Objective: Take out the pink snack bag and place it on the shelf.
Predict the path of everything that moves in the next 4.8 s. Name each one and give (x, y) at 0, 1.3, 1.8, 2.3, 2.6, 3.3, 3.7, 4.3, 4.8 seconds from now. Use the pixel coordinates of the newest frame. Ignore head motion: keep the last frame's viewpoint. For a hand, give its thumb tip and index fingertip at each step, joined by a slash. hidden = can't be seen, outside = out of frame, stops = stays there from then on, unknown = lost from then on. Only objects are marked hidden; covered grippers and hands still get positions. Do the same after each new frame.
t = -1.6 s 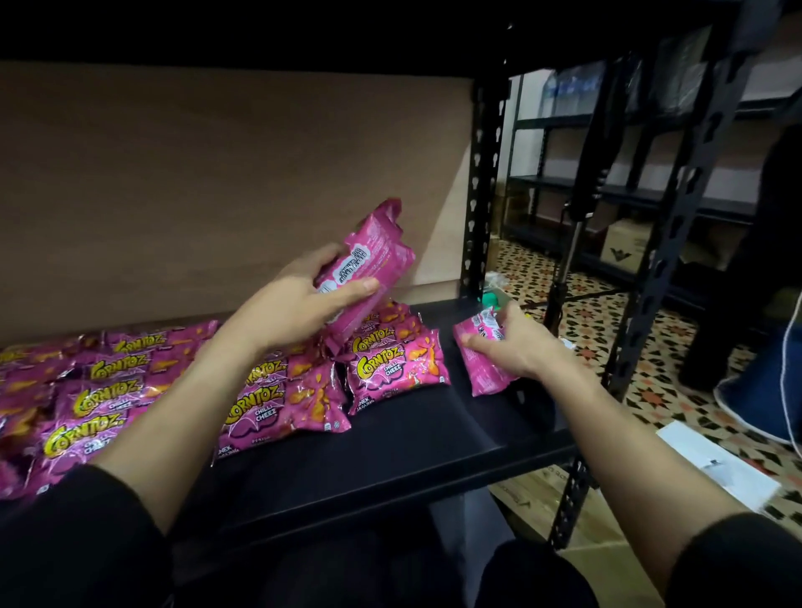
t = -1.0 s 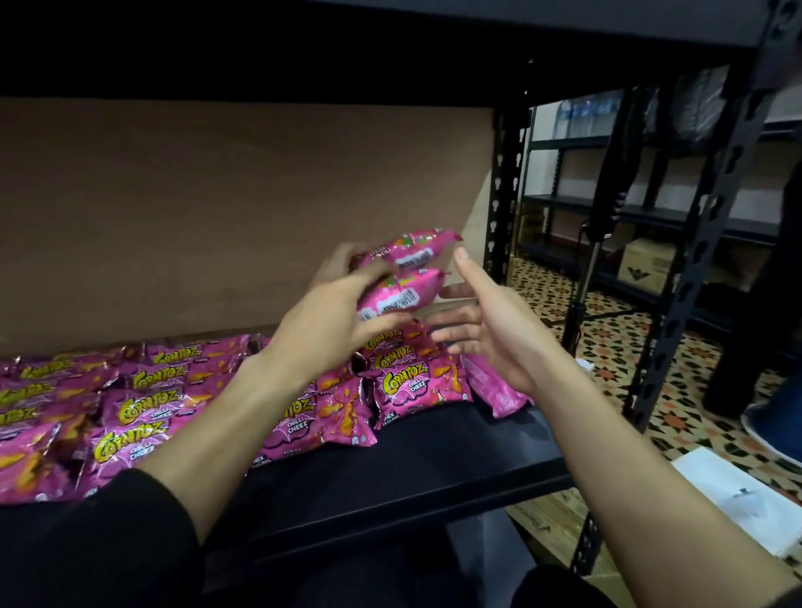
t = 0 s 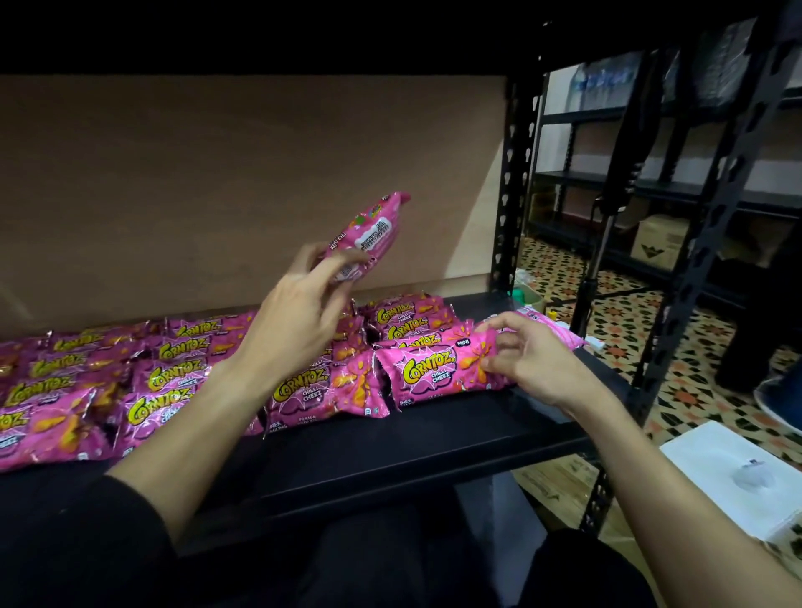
pink Corntoz snack bag: (441, 369) (440, 385) stops
pink Corntoz snack bag: (368, 236) (470, 262) (506, 261) (482, 282) (474, 282) (477, 278) (491, 281) stops
pink Corntoz snack bag: (551, 328) (551, 328) (551, 328) (551, 328) (551, 328) (551, 328) (547, 325) (544, 246) (506, 241)
left hand: (352, 285)/(367, 260) (410, 299)/(437, 271) (427, 286)/(428, 270) (423, 288)/(407, 297) (429, 288)/(418, 303) (423, 288)/(412, 301) (463, 290)/(453, 298) (495, 266)/(493, 252) (485, 240)/(472, 245)
right hand: (482, 368)/(477, 341) (489, 257)/(484, 273) (507, 267)/(517, 269) (494, 283)/(503, 287) (465, 294)/(472, 299) (476, 285)/(474, 281) (519, 327)/(530, 311) (541, 248)/(523, 256) (535, 232)/(509, 252)

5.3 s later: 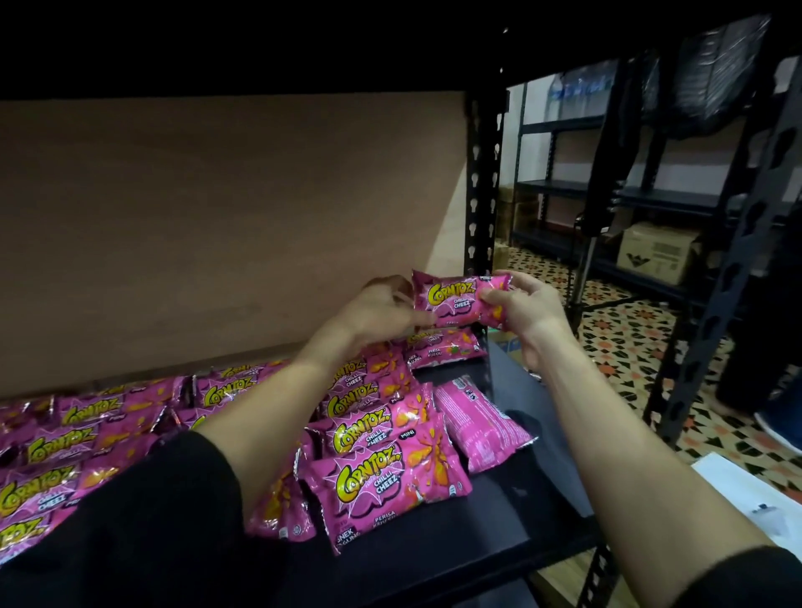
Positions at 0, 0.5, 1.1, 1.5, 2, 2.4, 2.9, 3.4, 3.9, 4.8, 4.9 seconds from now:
pink Corntoz snack bag: (461, 300) (452, 349) (454, 354) (452, 353) (454, 356) (443, 361) (448, 353) (453, 347) (457, 342) stops
pink Corntoz snack bag: (481, 424) (481, 424) (481, 424) (481, 424) (480, 419) (504, 371) (499, 352) (490, 353) (475, 363) (464, 366) (465, 367)
left hand: (440, 319)/(421, 311) (428, 344)/(420, 333) (429, 348)/(420, 327) (427, 338)/(412, 324) (425, 353)/(414, 339) (433, 367)/(423, 352) (473, 355)/(454, 330) (468, 362)/(453, 345) (450, 359)/(433, 347) (441, 347)/(435, 339) (458, 355)/(448, 349)
right hand: (479, 296)/(486, 276) (464, 338)/(475, 324) (473, 343)/(484, 335) (468, 344)/(491, 338) (466, 420)/(492, 400) (527, 377)/(516, 382) (546, 338)/(494, 367) (520, 347)/(518, 344) (500, 350)/(504, 363) (497, 357)/(505, 358) (504, 371)/(517, 361)

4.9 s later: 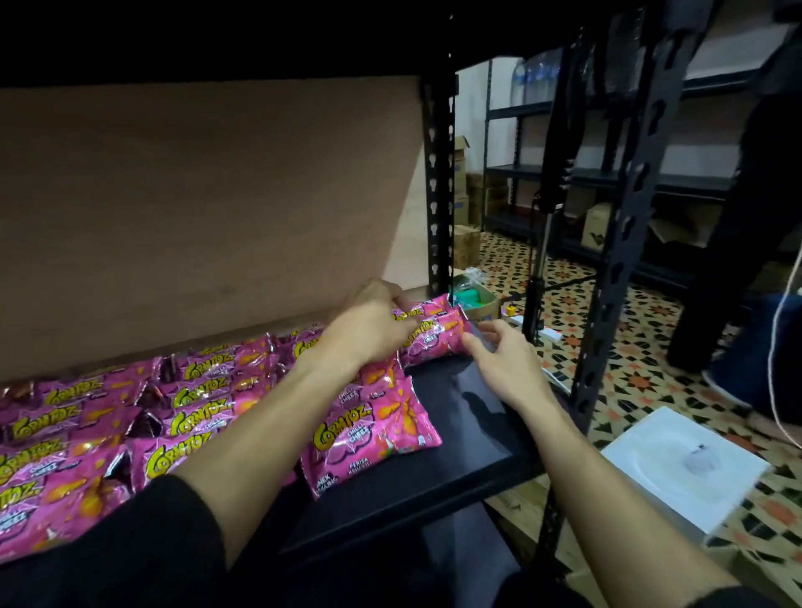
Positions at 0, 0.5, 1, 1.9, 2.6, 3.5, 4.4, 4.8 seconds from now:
pink Corntoz snack bag: hidden hidden outside outside outside (460, 338) (449, 353) (444, 363)
left hand: (420, 319)/(411, 314) (543, 530)/(541, 514) outside/(602, 598) outside/(608, 595) outside/(590, 569) (438, 337)/(422, 323) (433, 345)/(411, 326) (388, 341)/(374, 327)
right hand: (464, 333)/(477, 325) (564, 528)/(561, 494) outside outside outside/(724, 605) (478, 330)/(506, 315) (464, 352)/(489, 331) (451, 364)/(482, 330)

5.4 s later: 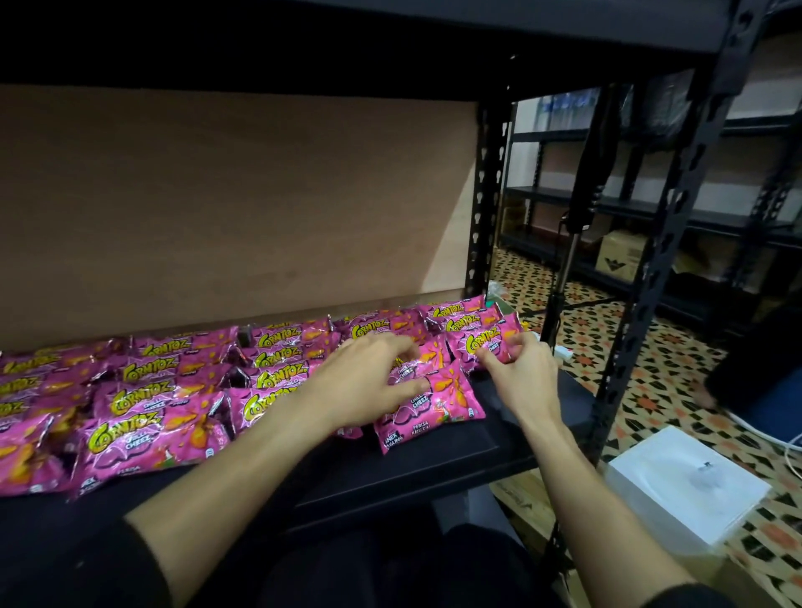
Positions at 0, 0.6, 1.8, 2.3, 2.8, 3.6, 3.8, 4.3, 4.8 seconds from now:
pink Corntoz snack bag: (426, 406) (430, 391) (416, 394) (409, 385) (409, 389) stops
left hand: (432, 383)/(420, 355) (435, 402)/(428, 361) (304, 421)/(305, 392) (304, 431)/(300, 407) (181, 441)/(184, 419) outside outside outside outside
right hand: (480, 348)/(506, 343) (478, 358)/(504, 341) (415, 406)/(405, 356) (413, 413)/(402, 361) (378, 414)/(369, 360) (214, 425)/(212, 381) (170, 438)/(170, 397) (114, 457)/(113, 409) (112, 470)/(115, 418)

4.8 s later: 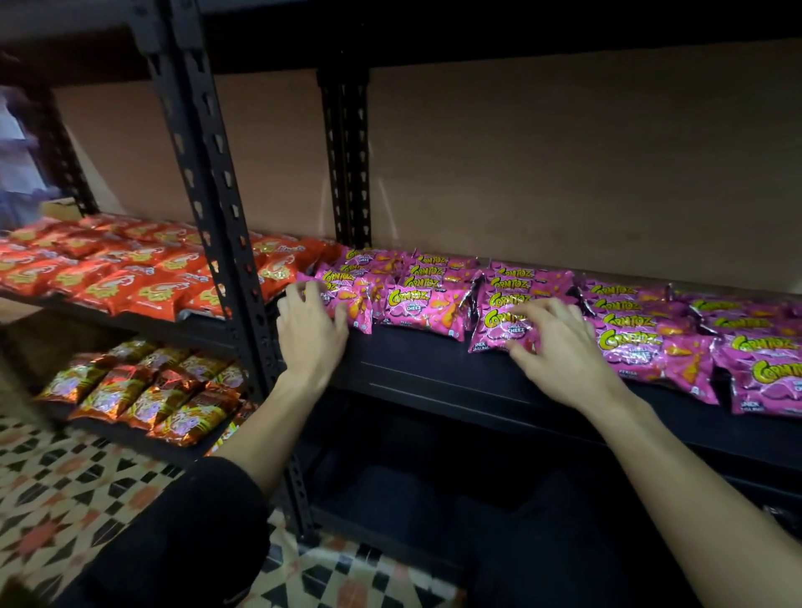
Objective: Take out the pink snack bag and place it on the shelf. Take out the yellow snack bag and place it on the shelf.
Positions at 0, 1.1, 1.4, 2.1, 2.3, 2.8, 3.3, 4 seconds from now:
left hand: (340, 301)/(318, 292) outside outside outside outside unknown
right hand: (509, 341)/(510, 308) outside unknown

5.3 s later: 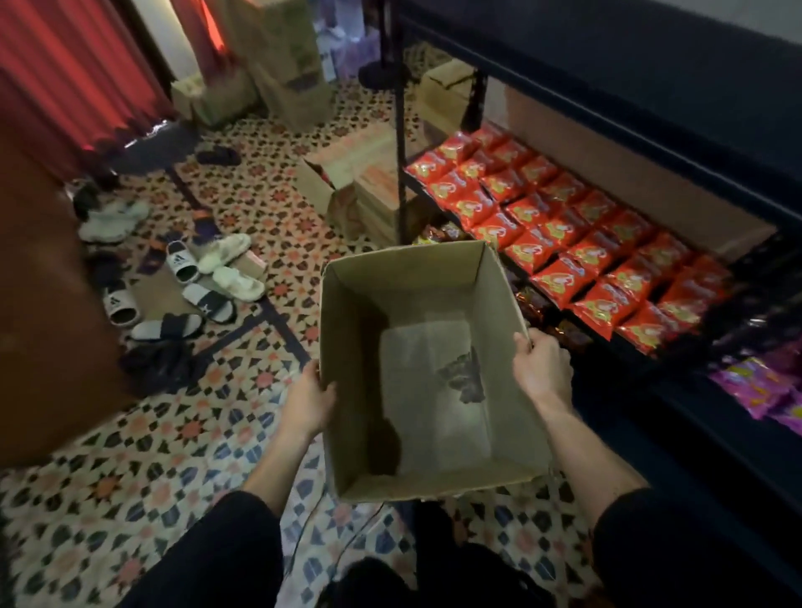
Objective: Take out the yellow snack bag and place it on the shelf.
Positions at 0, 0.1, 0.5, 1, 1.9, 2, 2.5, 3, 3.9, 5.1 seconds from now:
brown cardboard box with taped flaps: (429, 374) (409, 357) (323, 287) (254, 192) (271, 113) (273, 106) (307, 71) (355, 93) (375, 100) (371, 84)
left hand: (334, 379)/(326, 361) (318, 368)/(316, 354) (243, 301)/(246, 291) (184, 188)/(191, 190) (222, 96)/(224, 103) (228, 92)/(230, 98) (282, 76)/(287, 79) (329, 85)/(331, 86) (357, 65)/(358, 98) (345, 85)/(363, 79)
right hand: (523, 337)/(518, 347) (496, 317)/(492, 328) (397, 249)/(398, 264) (314, 160)/(320, 180) (341, 90)/(346, 116) (344, 92)/(351, 107) (337, 30)/(341, 43) (377, 96)/(397, 102) (381, 121)/(377, 137) (349, 121)/(359, 138)

